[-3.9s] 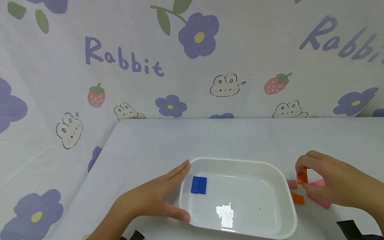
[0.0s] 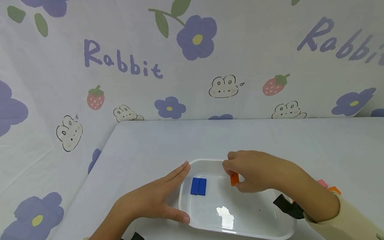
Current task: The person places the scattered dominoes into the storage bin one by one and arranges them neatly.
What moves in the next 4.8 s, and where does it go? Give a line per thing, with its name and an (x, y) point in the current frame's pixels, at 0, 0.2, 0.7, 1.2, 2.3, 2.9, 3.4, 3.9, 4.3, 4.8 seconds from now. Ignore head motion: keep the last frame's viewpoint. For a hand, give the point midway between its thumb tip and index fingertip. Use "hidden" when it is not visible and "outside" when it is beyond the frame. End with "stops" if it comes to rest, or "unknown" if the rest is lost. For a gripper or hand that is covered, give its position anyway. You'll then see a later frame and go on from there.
orange domino: (235, 179) (232, 184) (228, 189) (223, 191) (218, 193) (213, 192) (211, 191) stops
right hand: (235, 178) (232, 181) (227, 185) (223, 186) (216, 188) (213, 186) stops

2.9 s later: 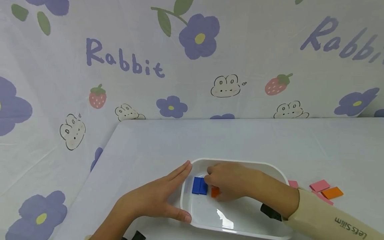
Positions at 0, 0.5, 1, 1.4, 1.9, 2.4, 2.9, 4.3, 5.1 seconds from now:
right hand: (215, 186) (213, 185) (212, 186) (212, 186) (212, 186) (213, 185) (228, 182) (284, 193) (282, 195)

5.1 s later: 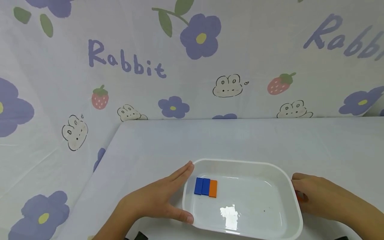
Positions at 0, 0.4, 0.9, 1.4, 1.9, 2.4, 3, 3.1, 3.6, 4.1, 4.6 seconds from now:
orange domino: (300, 198) (301, 201) (302, 204) (304, 199) (309, 192) (312, 186) (304, 183) (302, 182) (298, 177) (286, 172) (276, 171)
right hand: (285, 197) (286, 199) (288, 197) (287, 197) (295, 188) (299, 184) (293, 182) (291, 182) (288, 178) (282, 177) (272, 176)

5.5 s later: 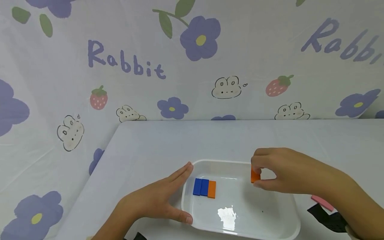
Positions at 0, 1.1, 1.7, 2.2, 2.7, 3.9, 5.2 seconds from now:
orange domino: (256, 175) (237, 178) (230, 183) (226, 187) (224, 193) (219, 191) (218, 191)
right hand: (253, 178) (235, 179) (230, 182) (226, 185) (223, 188) (216, 185) (213, 184)

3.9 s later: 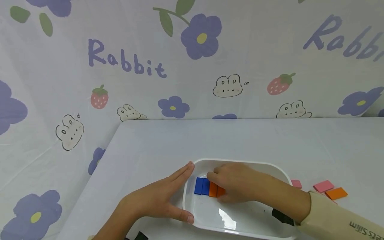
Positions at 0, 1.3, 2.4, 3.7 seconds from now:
right hand: (217, 184) (214, 184) (223, 175) (304, 173)

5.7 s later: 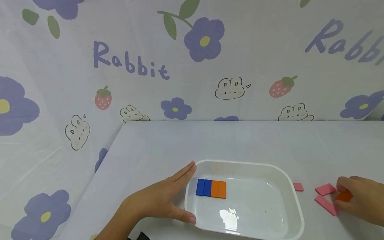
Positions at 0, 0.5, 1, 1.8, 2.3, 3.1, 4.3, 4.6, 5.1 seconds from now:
orange domino: hidden hidden (345, 193) (325, 189) (311, 186) (284, 177) (244, 178) (240, 177) (235, 184)

